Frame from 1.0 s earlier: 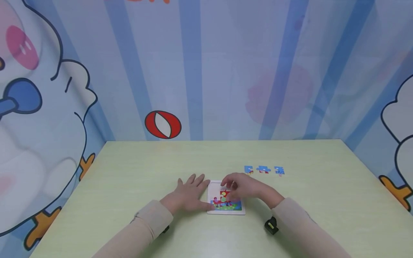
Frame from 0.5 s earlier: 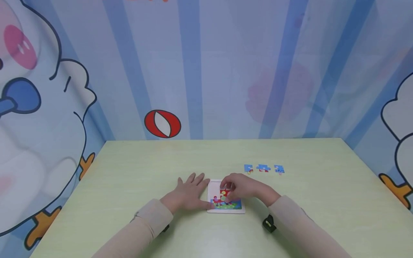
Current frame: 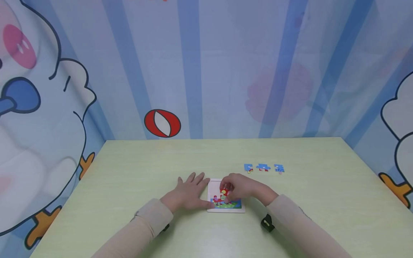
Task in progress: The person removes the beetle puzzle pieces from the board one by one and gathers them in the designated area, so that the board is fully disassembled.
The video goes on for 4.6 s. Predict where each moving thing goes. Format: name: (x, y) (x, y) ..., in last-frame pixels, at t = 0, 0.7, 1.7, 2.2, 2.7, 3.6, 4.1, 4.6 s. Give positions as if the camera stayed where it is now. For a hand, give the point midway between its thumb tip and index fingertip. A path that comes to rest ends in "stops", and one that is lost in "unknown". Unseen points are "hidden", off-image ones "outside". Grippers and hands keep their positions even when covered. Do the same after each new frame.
red and yellow puzzle piece: (225, 193) (225, 192) (231, 188) (254, 178) (266, 183) stops
right hand: (221, 191) (221, 189) (230, 180) (249, 174) (260, 175) (260, 176) (260, 176) (255, 169)

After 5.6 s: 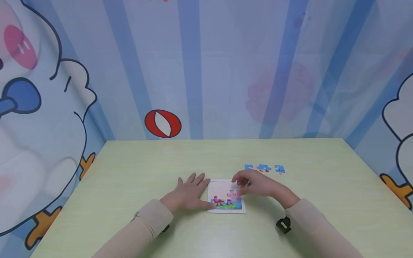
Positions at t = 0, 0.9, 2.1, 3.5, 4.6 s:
pink puzzle piece: (234, 194) (234, 194) (234, 193) (248, 190) (283, 182)
right hand: (233, 183) (229, 190) (229, 190) (244, 183) (275, 177)

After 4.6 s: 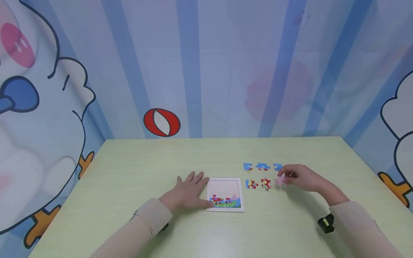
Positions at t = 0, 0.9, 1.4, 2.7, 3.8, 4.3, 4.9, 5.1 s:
right hand: (274, 175) (276, 178) (276, 177) (243, 177) (215, 193) (213, 196) stops

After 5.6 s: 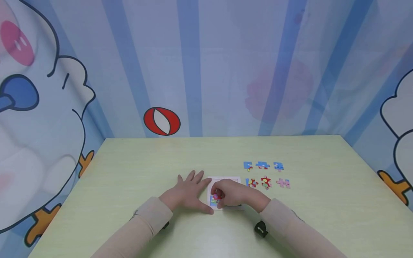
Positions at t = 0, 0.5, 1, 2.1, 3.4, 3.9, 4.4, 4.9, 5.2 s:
blue, green and magenta corner puzzle piece: (215, 200) (215, 200) (215, 200) (217, 199) (246, 203) (253, 205) stops
right hand: (214, 196) (214, 195) (215, 196) (214, 192) (243, 193) (248, 196) stops

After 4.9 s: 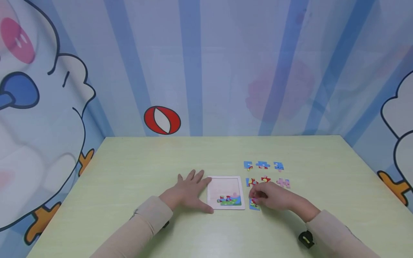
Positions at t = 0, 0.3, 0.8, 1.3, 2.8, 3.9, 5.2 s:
green and blue edge puzzle piece: (226, 201) (226, 201) (226, 201) (226, 201) (224, 201) (224, 200) (241, 200)
right hand: (248, 195) (247, 194) (240, 187) (230, 189) (222, 196) (223, 193) (238, 188)

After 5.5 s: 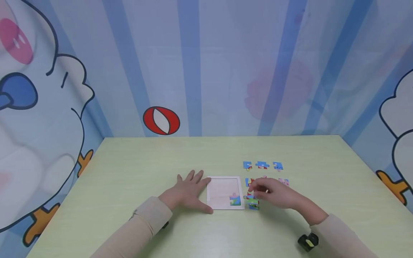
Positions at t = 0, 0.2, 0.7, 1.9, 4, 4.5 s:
green and blue edge puzzle piece: (252, 200) (258, 201) (267, 202) (271, 204) stops
right hand: (247, 188) (252, 189) (261, 191) (264, 195) (246, 187) (235, 186)

